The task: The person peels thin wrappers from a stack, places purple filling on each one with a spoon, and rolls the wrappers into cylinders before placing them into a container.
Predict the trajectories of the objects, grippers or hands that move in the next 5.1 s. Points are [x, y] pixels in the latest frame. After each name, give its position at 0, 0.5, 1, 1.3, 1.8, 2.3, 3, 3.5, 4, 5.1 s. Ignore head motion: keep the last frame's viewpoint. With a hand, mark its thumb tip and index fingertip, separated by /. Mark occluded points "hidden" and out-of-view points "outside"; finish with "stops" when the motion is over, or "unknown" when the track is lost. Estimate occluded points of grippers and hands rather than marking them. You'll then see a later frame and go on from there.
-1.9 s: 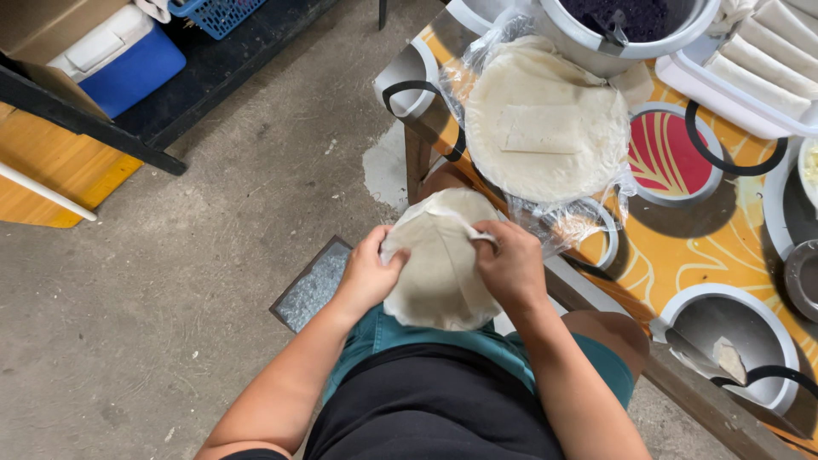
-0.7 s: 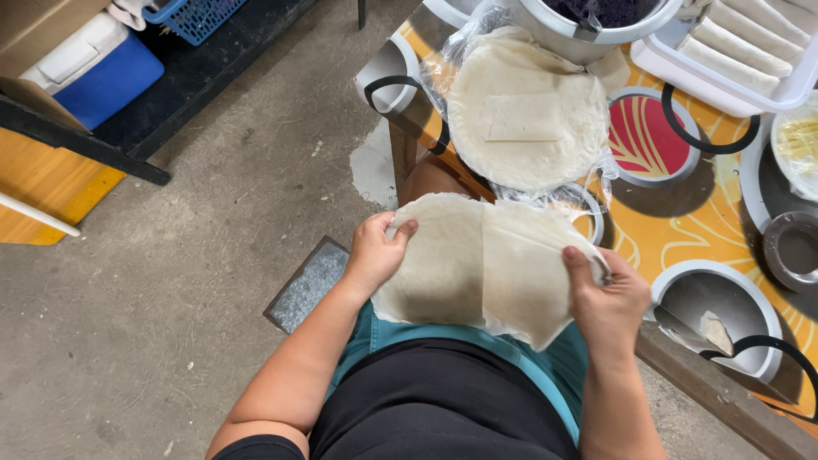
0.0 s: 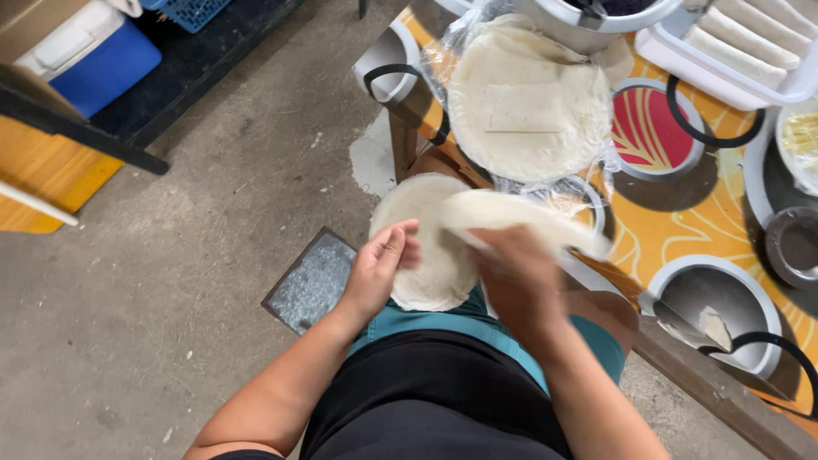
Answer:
thin round wrapper: [524, 222] [411, 255] [426, 247] [431, 244] [441, 246] [443, 251] [468, 261] [503, 260] [531, 261] [650, 293]
thin round wrapper: [511, 220] [406, 256] [423, 246] [425, 246] [430, 249] [433, 251] [442, 262] [465, 259] [469, 253] [460, 241]
left hand: [399, 234]/[410, 228] [401, 257]/[407, 245] [418, 264]/[424, 250] [410, 253]/[417, 237] [417, 256]/[423, 231] [431, 250]/[431, 224] [422, 232]/[426, 218] [464, 215]/[476, 202] [466, 190]/[460, 193] [642, 284]/[667, 207]
right hand: [477, 257]/[475, 243] [423, 274]/[419, 258] [428, 259]/[425, 255] [438, 250]/[433, 249] [455, 248]/[455, 233] [451, 256]/[442, 239] [500, 232]/[493, 215] [513, 229]/[517, 205] [592, 204]/[585, 206] [713, 283]/[698, 255]

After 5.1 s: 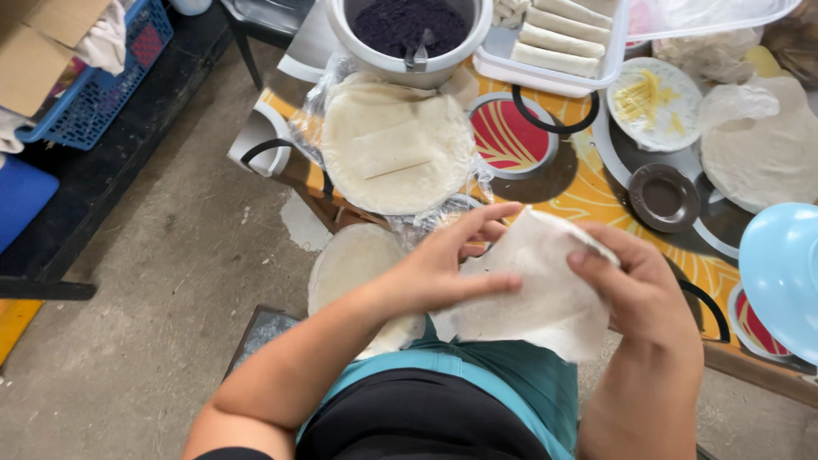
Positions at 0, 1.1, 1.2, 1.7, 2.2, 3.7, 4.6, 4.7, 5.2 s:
thin round wrapper: [537, 284] [527, 210] [528, 215] [521, 215] stops
small wrapper piece: [390, 151] [390, 151] [390, 151] [418, 170] [468, 284] [515, 225] stops
black plastic spoon: [412, 56] [412, 56] [412, 56] [412, 56] [412, 56] [412, 56] outside outside outside
metal spoon: [423, 52] [423, 52] [423, 52] [423, 52] [423, 52] [423, 52] outside outside [401, 33]
left hand: [510, 287]/[515, 212] [460, 246]/[482, 233] [451, 229]/[470, 213] [409, 178]/[405, 178] [451, 256]/[467, 245] [443, 109]/[434, 89] outside/[304, 14] outside/[314, 15] [347, 10]/[336, 27]
right hand: [576, 262]/[561, 240] [565, 259]/[567, 247] [570, 267]/[565, 251] [537, 263]/[536, 249] [496, 282]/[489, 256] [535, 127]/[545, 116] outside outside [428, 48]/[414, 42]

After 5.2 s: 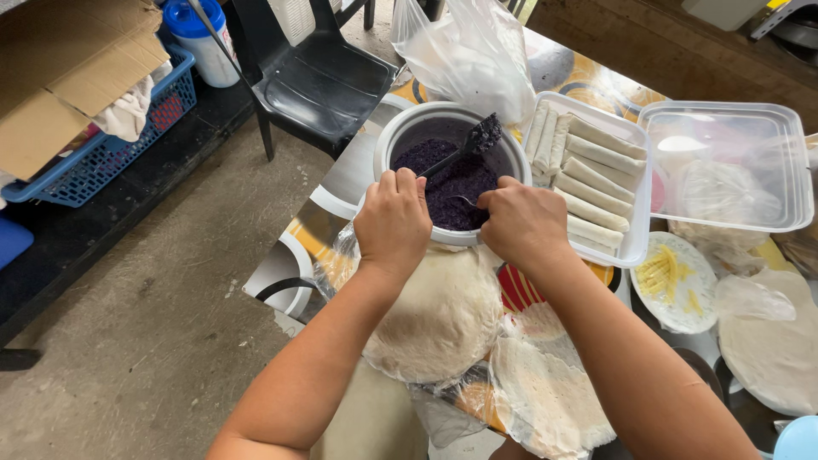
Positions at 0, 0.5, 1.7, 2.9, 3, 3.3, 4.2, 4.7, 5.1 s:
black plastic spoon: [447, 160] [446, 161] [530, 366] [517, 355] stops
metal spoon: [470, 203] [464, 226] [613, 426] [604, 422] [595, 423] [584, 417] [626, 432] [617, 427] [624, 429]
left hand: [424, 180]/[409, 190] [424, 182]/[408, 193] [514, 376]/[519, 363] [494, 348]/[502, 348] [500, 347]/[503, 346] [502, 345]/[503, 343] [502, 346]/[504, 341] [502, 351]/[507, 344] [507, 354]/[508, 346]
right hand: [496, 223]/[480, 209] [499, 227]/[476, 228] [633, 445]/[632, 435] outside/[644, 449] outside/[629, 448] [620, 458]/[616, 439] [656, 459]/[659, 449] outside/[650, 449] outside/[658, 455]

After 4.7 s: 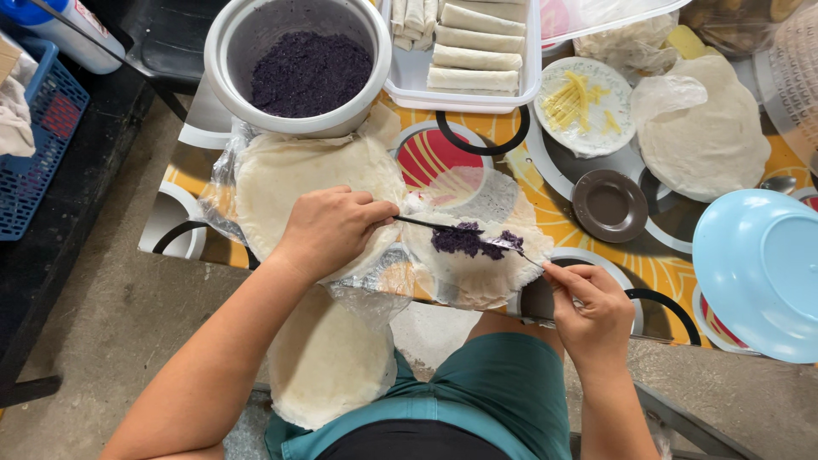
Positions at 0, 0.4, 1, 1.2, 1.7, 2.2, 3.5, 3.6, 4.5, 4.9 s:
black plastic spoon: [424, 224] [425, 223] [423, 224] [424, 224] [419, 219] [421, 207] [461, 215] [457, 228] [440, 231] [433, 237]
metal spoon: [524, 256] [530, 254] [541, 257] [532, 253] [501, 254] [511, 254] [522, 243] stops
left hand: [384, 222]/[391, 215] [388, 223]/[391, 216] [386, 225]/[388, 217] [387, 223]/[389, 216] [382, 217]/[389, 213] [377, 215]/[380, 208] [420, 223]/[414, 218] [414, 230]/[413, 219] [396, 231]/[404, 224] [394, 238]/[395, 231]
right hand: [553, 277]/[549, 261] [554, 274]/[556, 263] [561, 275]/[566, 261] [555, 273]/[560, 259] [519, 273]/[517, 257] [524, 270]/[529, 256] [542, 256]/[535, 246] [543, 257]/[537, 246] stops

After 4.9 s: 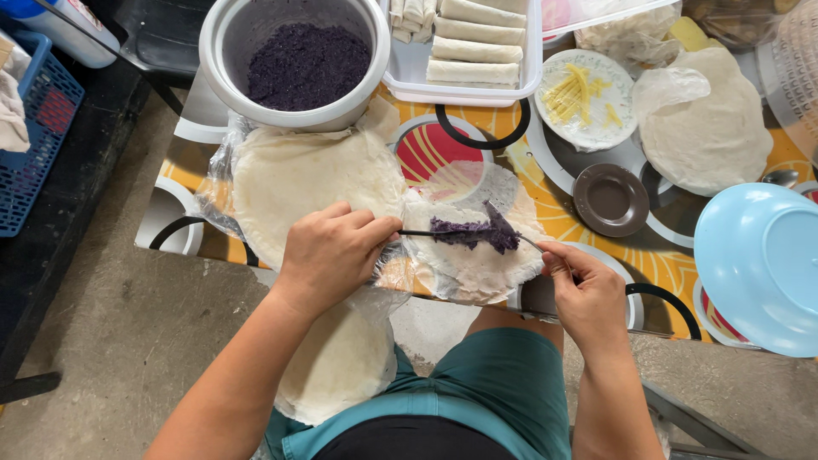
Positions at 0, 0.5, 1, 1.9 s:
black plastic spoon: [432, 234] [407, 198] [379, 191] [436, 236]
metal spoon: [524, 239] [500, 234] [505, 232] [518, 238]
left hand: [393, 236]/[393, 229] [364, 211]/[365, 207] [342, 215]/[345, 203] [380, 242]/[402, 229]
right hand: [547, 253]/[542, 242] [526, 250]/[524, 236] [531, 251]/[526, 239] [537, 249]/[531, 237]

